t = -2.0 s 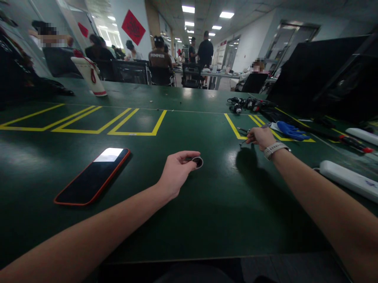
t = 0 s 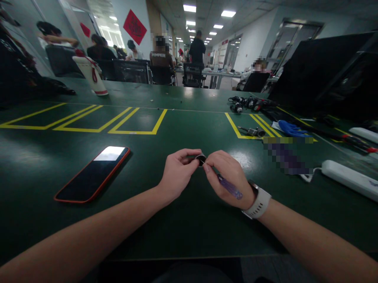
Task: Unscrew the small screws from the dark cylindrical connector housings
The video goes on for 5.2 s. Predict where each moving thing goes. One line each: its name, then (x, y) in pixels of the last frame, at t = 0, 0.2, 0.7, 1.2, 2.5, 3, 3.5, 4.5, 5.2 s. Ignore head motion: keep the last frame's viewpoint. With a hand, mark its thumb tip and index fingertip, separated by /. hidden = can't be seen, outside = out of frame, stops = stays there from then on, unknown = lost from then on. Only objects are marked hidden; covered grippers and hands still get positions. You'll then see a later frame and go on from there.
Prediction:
purple-handled screwdriver: (224, 183) (224, 185) (222, 185) (221, 183) (216, 167) (282, 110) (259, 125) (212, 156) (233, 160)
dark cylindrical connector housing: (200, 160) (199, 160) (199, 160) (199, 160) (203, 156) (272, 113) (269, 117) (258, 132) (258, 132)
dark cylindrical connector housing: (249, 131) (249, 131) (249, 131) (249, 131) (249, 131) (249, 131) (249, 131) (198, 163) (202, 163)
left hand: (202, 161)/(203, 152) (200, 160)/(203, 152) (201, 159)/(203, 152) (201, 159)/(203, 152) (206, 162)/(202, 149) (204, 161)/(201, 150) (204, 164)/(203, 152) (206, 171)/(207, 155) (202, 166)/(204, 155)
right hand: (206, 168)/(204, 173) (205, 170)/(204, 175) (205, 169)/(203, 175) (206, 167)/(206, 174) (208, 164)/(205, 162) (267, 115)/(275, 109) unknown

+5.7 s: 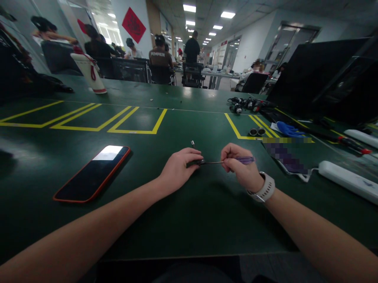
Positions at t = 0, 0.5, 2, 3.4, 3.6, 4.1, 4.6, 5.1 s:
purple-handled screwdriver: (232, 161) (231, 161) (231, 161) (232, 162) (223, 163) (225, 165) (229, 161) (219, 174)
dark cylindrical connector housing: (198, 160) (199, 155) (196, 156) stops
small dark screw: hidden (198, 168) (198, 168) (198, 168) (198, 168) (206, 173) (198, 158) hidden
left hand: (198, 166)/(205, 159) (196, 164)/(204, 161) (197, 158)/(196, 145) (194, 157)/(194, 147) (193, 156)/(194, 146) (194, 157)/(194, 146) (197, 157)/(196, 147) (199, 158)/(198, 149)
right hand: (224, 162)/(224, 162) (224, 161)/(222, 162) (224, 161)/(223, 161) (223, 162)/(222, 165) (217, 163)/(215, 164) (220, 166)/(220, 171) (220, 161)/(219, 162) (211, 172)/(207, 173)

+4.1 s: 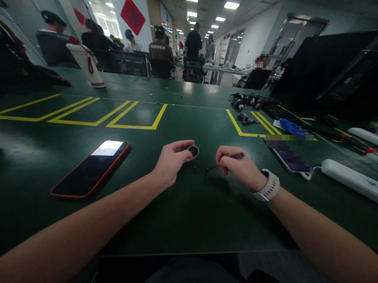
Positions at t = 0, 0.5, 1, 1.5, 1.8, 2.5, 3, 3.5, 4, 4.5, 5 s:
purple-handled screwdriver: (226, 161) (231, 157) (220, 171) (218, 178) (216, 180) (216, 176) (223, 163) (226, 164) (231, 157) (223, 167) (221, 172)
small dark screw: (207, 170) (198, 154) hidden hidden hidden hidden hidden hidden hidden hidden hidden
small dark screw: (194, 167) (194, 167) (194, 167) (194, 167) (194, 167) (194, 167) (194, 167) (205, 177) (197, 149) hidden hidden
left hand: (194, 153)/(195, 142) (198, 153)/(196, 143) (200, 154)/(198, 145) (200, 152)/(199, 145) (200, 153)/(199, 146) (200, 153)/(200, 148) (192, 149)/(190, 139) (193, 151)/(192, 140) (196, 151)/(194, 143) (199, 151)/(200, 143) (198, 152)/(200, 144)
right hand: (221, 163)/(221, 167) (222, 158)/(220, 158) (211, 169)/(208, 170) (209, 175)/(205, 175) (208, 177)/(202, 177) (209, 174)/(204, 175) (215, 164)/(213, 165) (217, 166)/(216, 171) (222, 155)/(220, 155) (212, 164)/(208, 166) (210, 170)/(207, 172)

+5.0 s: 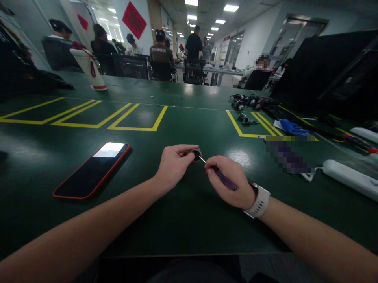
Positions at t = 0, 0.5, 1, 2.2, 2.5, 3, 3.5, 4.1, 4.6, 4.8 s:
purple-handled screwdriver: (220, 174) (220, 175) (215, 159) (245, 116) (247, 114) (212, 145) (219, 155) (217, 150) (216, 151) (219, 156)
dark cylindrical connector housing: (247, 122) (247, 122) (247, 122) (243, 119) (240, 115) (193, 145) (186, 147) stops
dark cylindrical connector housing: (196, 155) (195, 156) (204, 155) hidden hidden (254, 122) stops
left hand: (197, 153)/(200, 146) (198, 154)/(200, 148) (210, 162)/(208, 145) (204, 164)/(206, 152) (202, 163)/(204, 152) (200, 154)/(206, 143) (200, 152)/(194, 153) stops
right hand: (210, 171)/(206, 173) (211, 171)/(206, 172) (209, 164)/(205, 162) (242, 120)/(243, 117) (242, 121)/(240, 117) (199, 153)/(204, 150) (207, 154)/(205, 156) (211, 148)/(210, 151) (210, 150)/(208, 152) (208, 156)/(205, 157)

